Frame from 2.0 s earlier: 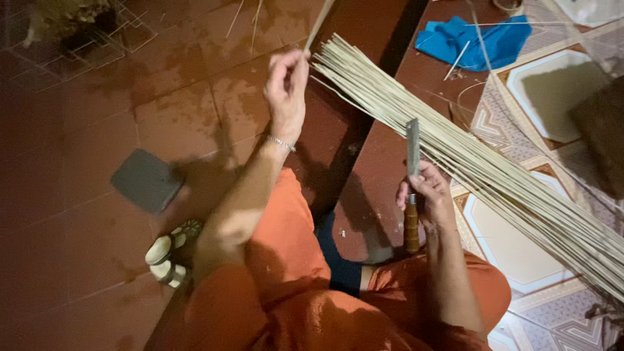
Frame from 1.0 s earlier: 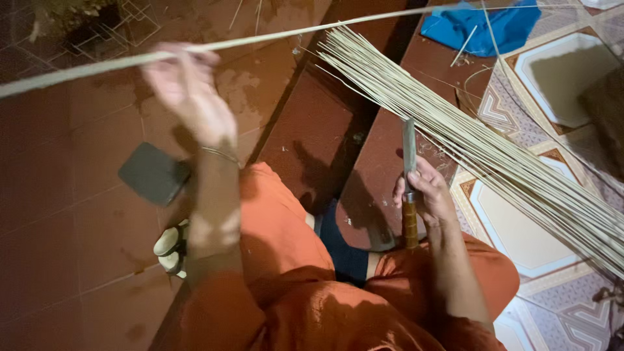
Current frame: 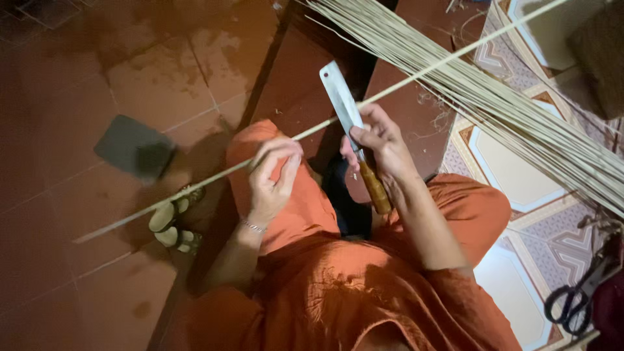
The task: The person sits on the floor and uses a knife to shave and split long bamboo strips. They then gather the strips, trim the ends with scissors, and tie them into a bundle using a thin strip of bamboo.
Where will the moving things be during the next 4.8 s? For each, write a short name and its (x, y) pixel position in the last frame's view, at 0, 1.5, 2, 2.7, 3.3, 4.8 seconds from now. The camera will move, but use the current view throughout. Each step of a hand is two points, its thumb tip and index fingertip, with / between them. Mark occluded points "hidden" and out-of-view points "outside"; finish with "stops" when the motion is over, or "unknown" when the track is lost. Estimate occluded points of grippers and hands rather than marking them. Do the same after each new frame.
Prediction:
knife with wooden handle: (355, 137) (395, 150) (419, 143) (444, 149) (474, 146) (412, 179)
long thin bamboo strip: (327, 123) (353, 144) (348, 144) (338, 148) (316, 148) (268, 125)
left hand: (296, 157)/(298, 153) (303, 158)/(300, 159) (301, 155)/(306, 147) (334, 148)/(334, 148) (345, 139)/(345, 138) (397, 136)/(393, 135)
right hand: (353, 129)/(350, 115) (397, 144)/(396, 132) (420, 134)/(422, 129) (447, 142)/(450, 137) (478, 140)/(484, 138) (423, 154)/(385, 166)

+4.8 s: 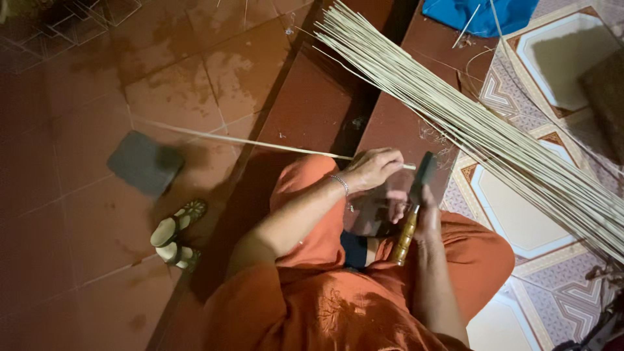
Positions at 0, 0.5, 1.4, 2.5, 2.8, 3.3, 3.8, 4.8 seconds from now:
knife with wooden handle: (415, 205) (403, 204) (446, 209) (450, 216) (450, 214) (445, 212) (441, 216) (435, 201)
long thin bamboo strip: (278, 147) (275, 150) (339, 135) (346, 140) (345, 141) (344, 142) (328, 153) (325, 150)
left hand: (402, 164)/(398, 162) (402, 163)/(398, 163) (432, 178)/(431, 175) (436, 184)/(435, 183) (436, 185)/(433, 183) (438, 187)/(432, 186) (425, 190)/(419, 188) (424, 182)/(420, 183)
right hand: (427, 181)/(390, 191) (415, 183)/(396, 181) (468, 204)/(443, 184) (471, 216)/(439, 187) (471, 214)/(438, 193) (464, 211)/(440, 196) (461, 210)/(434, 193) (454, 197)/(436, 187)

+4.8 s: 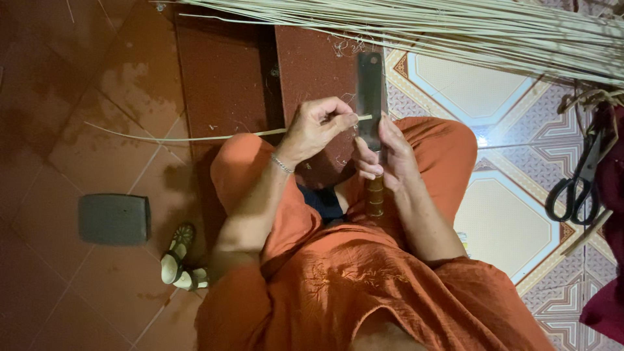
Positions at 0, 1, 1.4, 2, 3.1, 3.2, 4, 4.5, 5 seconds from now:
knife with wooden handle: (371, 134) (372, 136) (390, 129) (369, 139) (393, 123) (385, 126) (377, 128) (380, 130) (388, 122)
long thin bamboo strip: (237, 137) (252, 140) (264, 130) (279, 133) (347, 110) (346, 110) (352, 106) (373, 104) (358, 87)
left hand: (353, 118)/(352, 120) (351, 125)/(349, 128) (341, 119)/(340, 122) (357, 118)/(356, 120) (339, 109)/(328, 116) (342, 110)/(332, 117) (338, 109)/(331, 114) (365, 114)/(352, 91) (357, 81)/(360, 82)
right hand: (386, 120)/(366, 118) (388, 122)/(360, 128) (408, 113)/(359, 115) (378, 126)/(362, 125) (407, 110)/(373, 97) (398, 113)/(366, 102) (388, 111)/(359, 98) (388, 110)/(372, 114) (397, 101)/(382, 105)

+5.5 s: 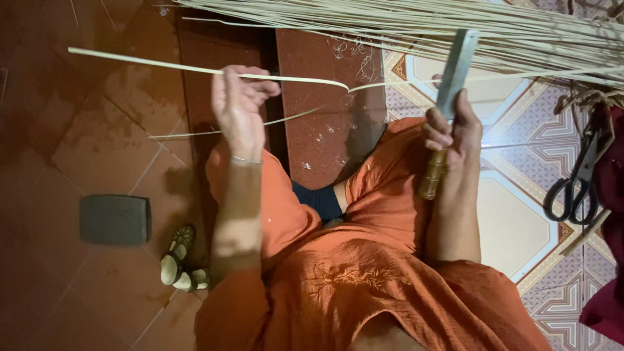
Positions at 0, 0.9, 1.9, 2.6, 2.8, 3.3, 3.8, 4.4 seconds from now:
knife with wooden handle: (446, 111) (373, 128) (356, 122) (451, 106) (472, 108) (367, 114) (345, 114) (381, 89)
long thin bamboo strip: (336, 85) (352, 75) (341, 89) (325, 87) (322, 87) (322, 76) (282, 68) (357, 55)
left hand: (227, 69)/(244, 69) (238, 60)/(257, 57) (352, 90)/(354, 92) (199, 86)/(214, 85) (178, 91)/(193, 90) (204, 76)/(223, 72) (195, 71)/(227, 62) (326, 67)/(330, 67)
right hand: (467, 90)/(438, 79) (382, 105)/(369, 122) (363, 100)/(353, 112) (473, 85)/(444, 85) (496, 88)/(465, 86) (377, 92)/(363, 108) (347, 92)/(335, 94) (391, 58)/(376, 74)

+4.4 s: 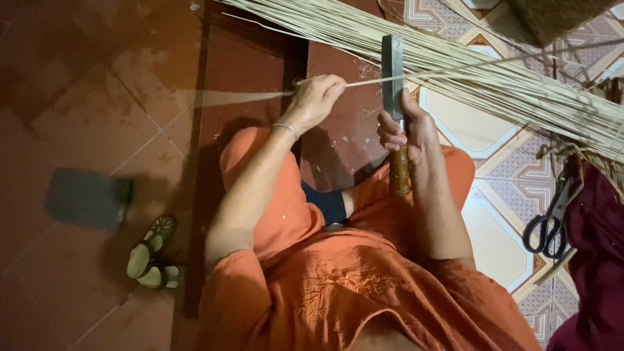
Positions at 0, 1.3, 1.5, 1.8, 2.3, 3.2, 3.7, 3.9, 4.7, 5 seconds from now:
knife with wooden handle: (394, 113) (344, 136) (361, 130) (345, 142) (360, 134) (350, 141) (351, 146) (353, 153) (352, 160) (352, 160)
long thin bamboo strip: (375, 81) (344, 111) (348, 109) (356, 113) (367, 106) (374, 106) (378, 108) (378, 111) (363, 120) (356, 123)
left hand: (344, 87)/(346, 88) (331, 112)/(326, 114) (313, 113)/(302, 118) (329, 116)/(318, 122) (308, 112)/(295, 116) (312, 115)/(298, 119) (310, 124)/(299, 128) (318, 131)/(312, 122) (335, 108)/(335, 116) (300, 101)/(305, 112)
right hand: (407, 88)/(391, 99) (356, 118)/(338, 119) (377, 109)/(353, 108) (356, 118)/(340, 145) (374, 115)/(345, 107) (360, 120)/(333, 113) (361, 125)/(332, 118) (361, 133)/(345, 140) (355, 138)/(341, 145) (356, 138)/(336, 138)

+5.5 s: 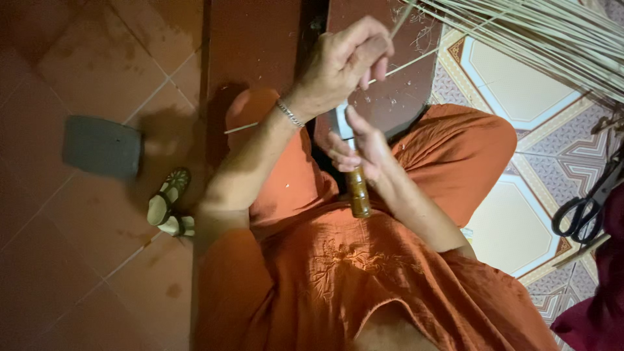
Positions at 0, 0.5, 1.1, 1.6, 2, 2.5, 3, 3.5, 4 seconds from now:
knife with wooden handle: (350, 144) (342, 146) (317, 172) (355, 100) (378, 72) (387, 86) (405, 97) stops
long thin bamboo strip: (400, 68) (407, 55) (390, 57) outside (296, 5) (295, 31) (331, 60) (414, 93) outside
left hand: (386, 40)/(391, 50) (393, 61)/(384, 76) (440, 25)/(436, 41) outside (270, 11)/(275, 7) (226, 58)/(225, 50) (142, 82)/(141, 79) outside outside
right hand: (347, 107)/(331, 120) (342, 109)/(323, 126) (304, 141)/(301, 160) (353, 101)/(350, 89) (364, 82)/(391, 59) (376, 71)/(413, 51) (525, 36)/(513, 31) (594, 168)/(585, 163) outside

